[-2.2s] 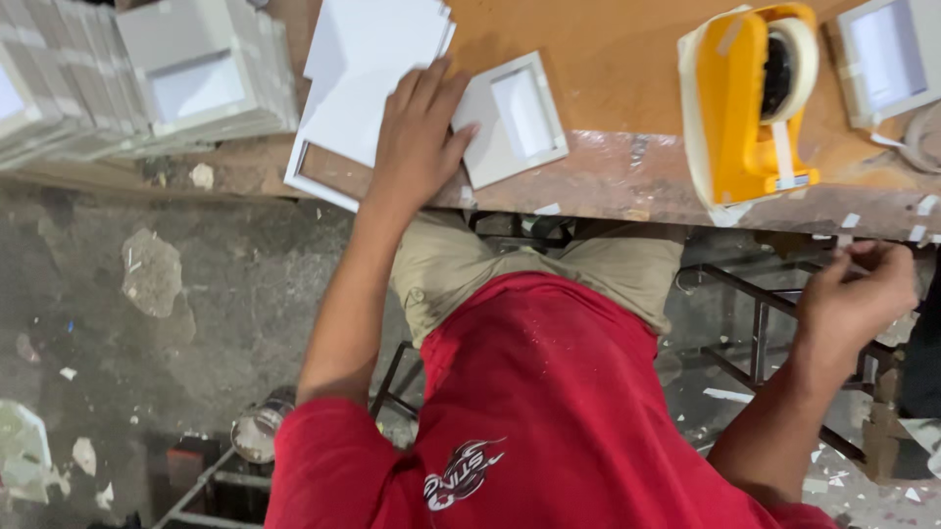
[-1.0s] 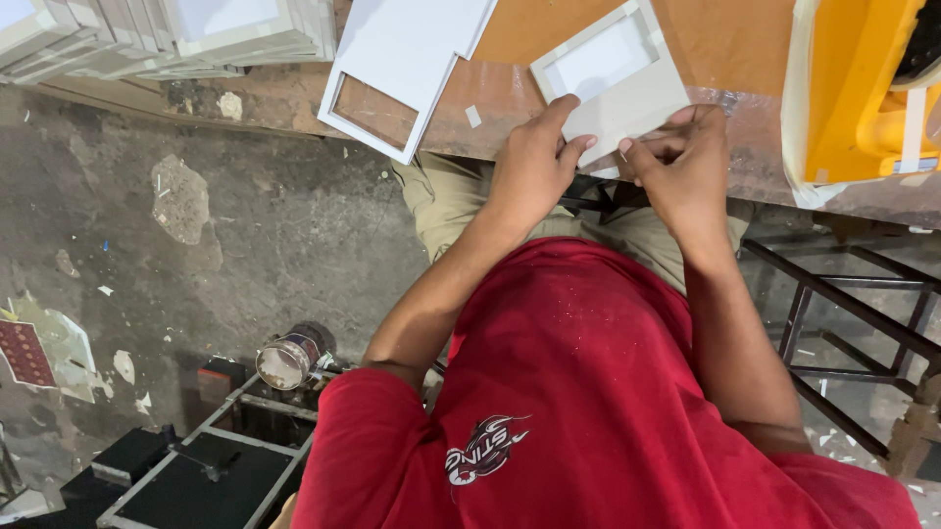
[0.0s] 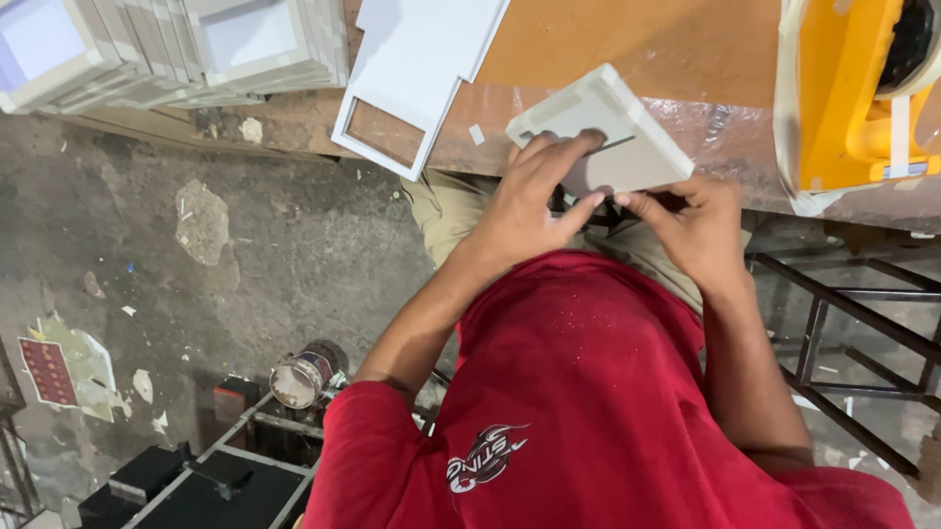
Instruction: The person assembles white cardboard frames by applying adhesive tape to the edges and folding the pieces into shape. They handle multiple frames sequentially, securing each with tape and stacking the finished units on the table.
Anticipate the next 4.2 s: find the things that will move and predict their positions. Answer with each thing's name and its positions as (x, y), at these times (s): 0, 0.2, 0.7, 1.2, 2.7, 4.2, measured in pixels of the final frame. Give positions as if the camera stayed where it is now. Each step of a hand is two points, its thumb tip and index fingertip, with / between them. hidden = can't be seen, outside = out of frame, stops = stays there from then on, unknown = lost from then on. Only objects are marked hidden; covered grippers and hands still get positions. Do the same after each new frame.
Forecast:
grey folded cardboard frame with window: (600, 135) (590, 146) (601, 200) (615, 163) (606, 85) (605, 88)
small piece of tape: hidden hidden hidden hidden (904, 184) (627, 143)
left hand: (594, 201)/(590, 142) (591, 187)/(585, 167) (583, 226)/(592, 211) (599, 221)/(589, 182) (583, 169)/(584, 144) (597, 173)/(599, 148)
right hand: (621, 196)/(628, 180) (620, 209)/(628, 185) (649, 228)/(652, 203) (725, 167)/(720, 180) (904, 227)/(929, 225) (635, 147)/(667, 144)

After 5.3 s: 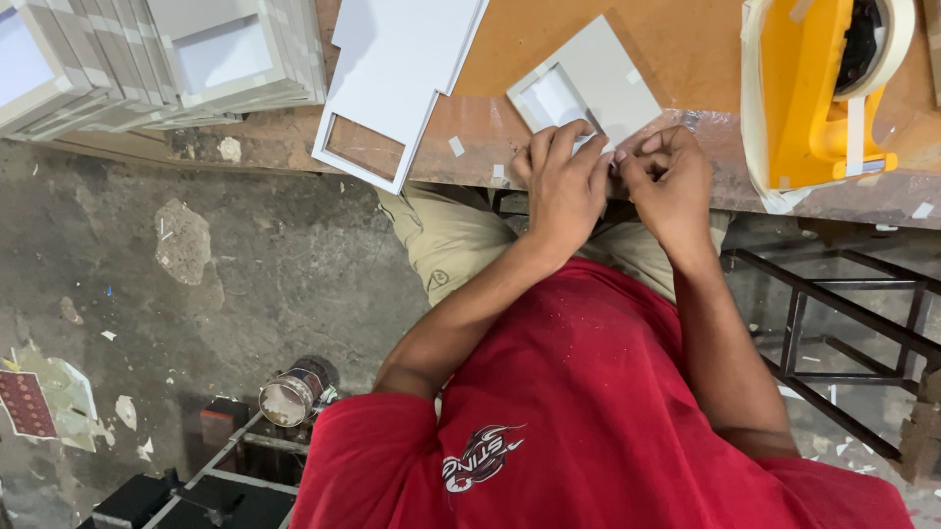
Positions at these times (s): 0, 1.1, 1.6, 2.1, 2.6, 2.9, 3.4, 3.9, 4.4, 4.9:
grey folded cardboard frame with window: (585, 91) (616, 124) (668, 164) (560, 1) (534, 1) (563, 12) (584, 35) (472, 26) (174, 45) (190, 39)
small piece of tape: (632, 78) (654, 93) hidden hidden hidden hidden hidden hidden hidden hidden
left hand: (606, 161)/(604, 139) (608, 212)/(604, 190) (618, 282)/(620, 260) (628, 217)/(642, 169) (520, 95)/(512, 47) (527, 91)/(544, 56) (547, 67)/(498, 27) (412, 47)/(398, 29) (155, 98)/(157, 112) (167, 87)/(138, 106)
right hand: (624, 152)/(646, 151) (635, 185)/(641, 172) (646, 164)/(673, 147) (676, 170)/(692, 161) (867, 155)/(882, 141) (862, 150)/(876, 148) (857, 149)/(866, 144) (855, 154)/(868, 147) stops

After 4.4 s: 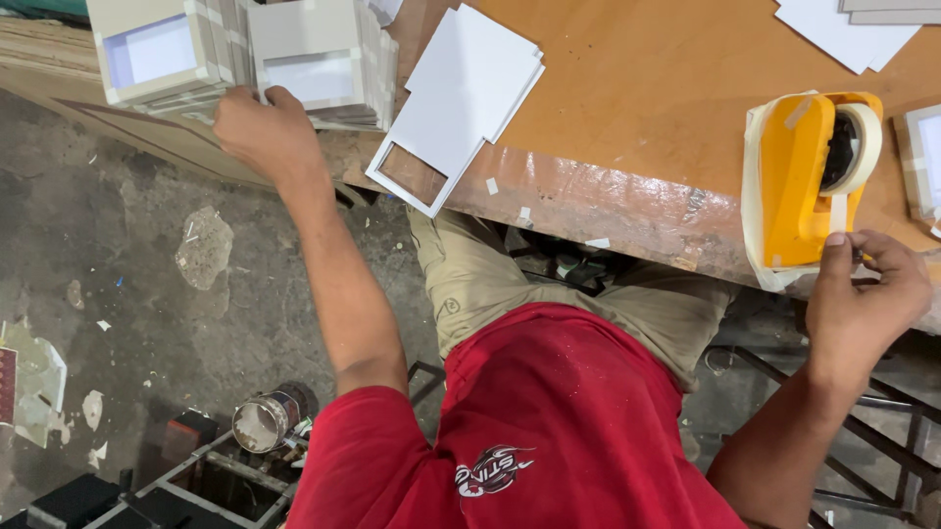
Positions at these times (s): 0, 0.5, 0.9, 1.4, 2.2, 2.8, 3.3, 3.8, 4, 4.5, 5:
white cardboard blank with window: (456, 106) (456, 106) (456, 106) (456, 106) (468, 96) (587, 185) (578, 200) (558, 208) stops
left hand: (270, 93)/(266, 105) (280, 87)/(253, 96) (274, 88)/(225, 115) (435, 164)/(423, 159) (461, 187)/(456, 180) (520, 247)/(521, 230) (584, 195)/(580, 154) (596, 158)/(601, 144) (597, 158)/(603, 146) (599, 147)/(596, 140) (598, 140)/(595, 141)
right hand: (840, 249)/(849, 248) (838, 247)/(848, 246) (837, 249)/(851, 249) (847, 262)/(910, 256) (813, 278)/(852, 256) (684, 189)/(717, 171) (672, 182)/(677, 174) (643, 174)/(649, 165) (643, 178)/(651, 163) (635, 246)/(637, 218) (625, 251)/(629, 220)

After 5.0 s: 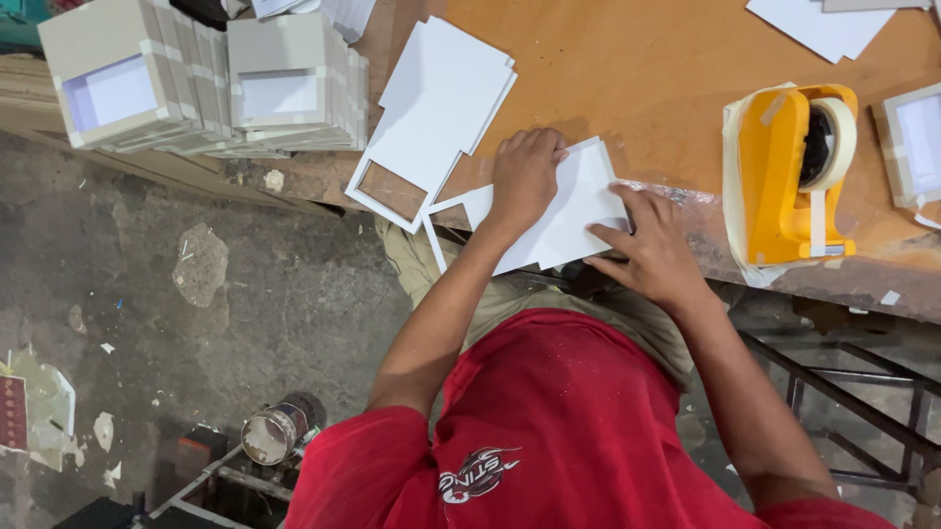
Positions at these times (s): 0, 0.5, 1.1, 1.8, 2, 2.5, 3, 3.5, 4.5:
white cardboard blank with window: (529, 212) (528, 215) (529, 210) (534, 220) (534, 217) (532, 216) (553, 215) stops
small piece of tape: hidden hidden (827, 216) (868, 211) (880, 209) (858, 279) (767, 242) (664, 200) (650, 223)
small piece of tape: hidden hidden hidden hidden hidden (812, 284) (732, 248) (668, 242) (649, 248)
left hand: (561, 150)/(557, 151) (568, 155)/(563, 152) (566, 155)/(561, 153) (566, 162)/(565, 158) (567, 163)/(563, 159) (563, 161)/(561, 157) (612, 209)/(612, 195) (611, 240)/(619, 231) (613, 247)/(621, 245)
right hand: (594, 259)/(596, 230) (584, 270)/(589, 237) (829, 233)/(833, 231) (905, 310)/(909, 293) (825, 240)/(831, 240) (813, 294)/(840, 306) (730, 259)/(729, 252) (677, 243)/(668, 238) (657, 252)/(666, 259)

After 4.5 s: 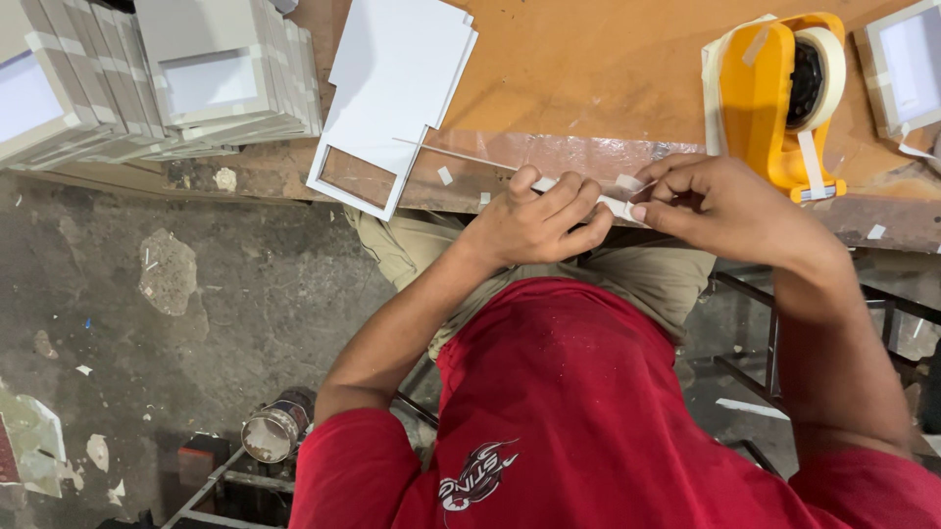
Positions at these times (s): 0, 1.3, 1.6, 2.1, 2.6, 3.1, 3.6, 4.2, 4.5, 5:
white cardboard blank with window: (526, 179) (540, 221) (538, 224) (545, 223) (546, 177) (548, 194) (550, 194) (548, 203) stops
small piece of tape: (628, 182) (601, 114) (602, 107) (601, 88) hidden hidden hidden hidden hidden hidden
left hand: (590, 214)/(599, 211) (569, 136)/(572, 132) (572, 132)/(576, 122) (560, 119)/(573, 108) (515, 137)/(550, 110) (559, 191)/(573, 163) (547, 191)/(567, 170) (552, 209)/(572, 185) (552, 203)/(570, 183) (553, 216)/(573, 192)
right hand: (638, 213)/(649, 219) (592, 150)/(594, 137) (591, 149)/(590, 136) (580, 133)/(585, 116) (669, 172)/(695, 120) (644, 200)/(682, 141) (648, 204)/(681, 149) (647, 208)/(678, 156) stops

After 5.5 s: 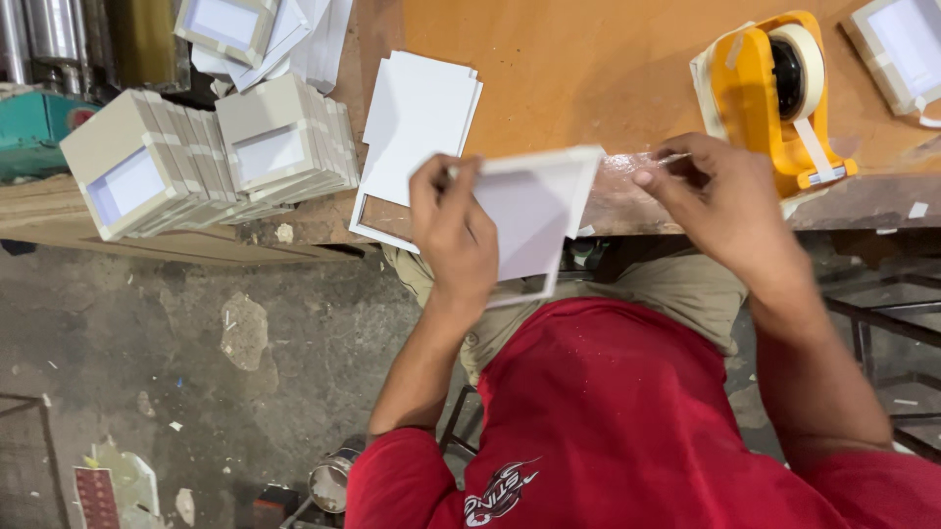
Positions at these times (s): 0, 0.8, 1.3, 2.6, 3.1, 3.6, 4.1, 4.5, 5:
white cardboard blank with window: (522, 220) (586, 209) (591, 211) (572, 174) (570, 174) (569, 177) (569, 174) (576, 171) (563, 139)
small piece of tape: hidden hidden hidden (820, 171) (826, 197) (844, 121) (851, 170) hidden hidden
small piece of tape: hidden hidden hidden hidden hidden (796, 151) (808, 181) hidden hidden
left hand: (466, 193)/(478, 162) (533, 131)/(535, 123) (536, 128)/(543, 118) (470, 174)/(470, 167) (470, 175)/(469, 167) (470, 175)/(468, 166) (469, 175)/(467, 168) (496, 175)/(488, 154) (521, 163)/(510, 137)
right hand: (637, 175)/(659, 144) (565, 140)/(567, 129) (567, 143)/(564, 131) (829, 184)/(882, 178) (858, 217)/(865, 219) (806, 160)/(813, 147) (814, 199)/(819, 194) (872, 229)/outside (602, 192)/(672, 131)

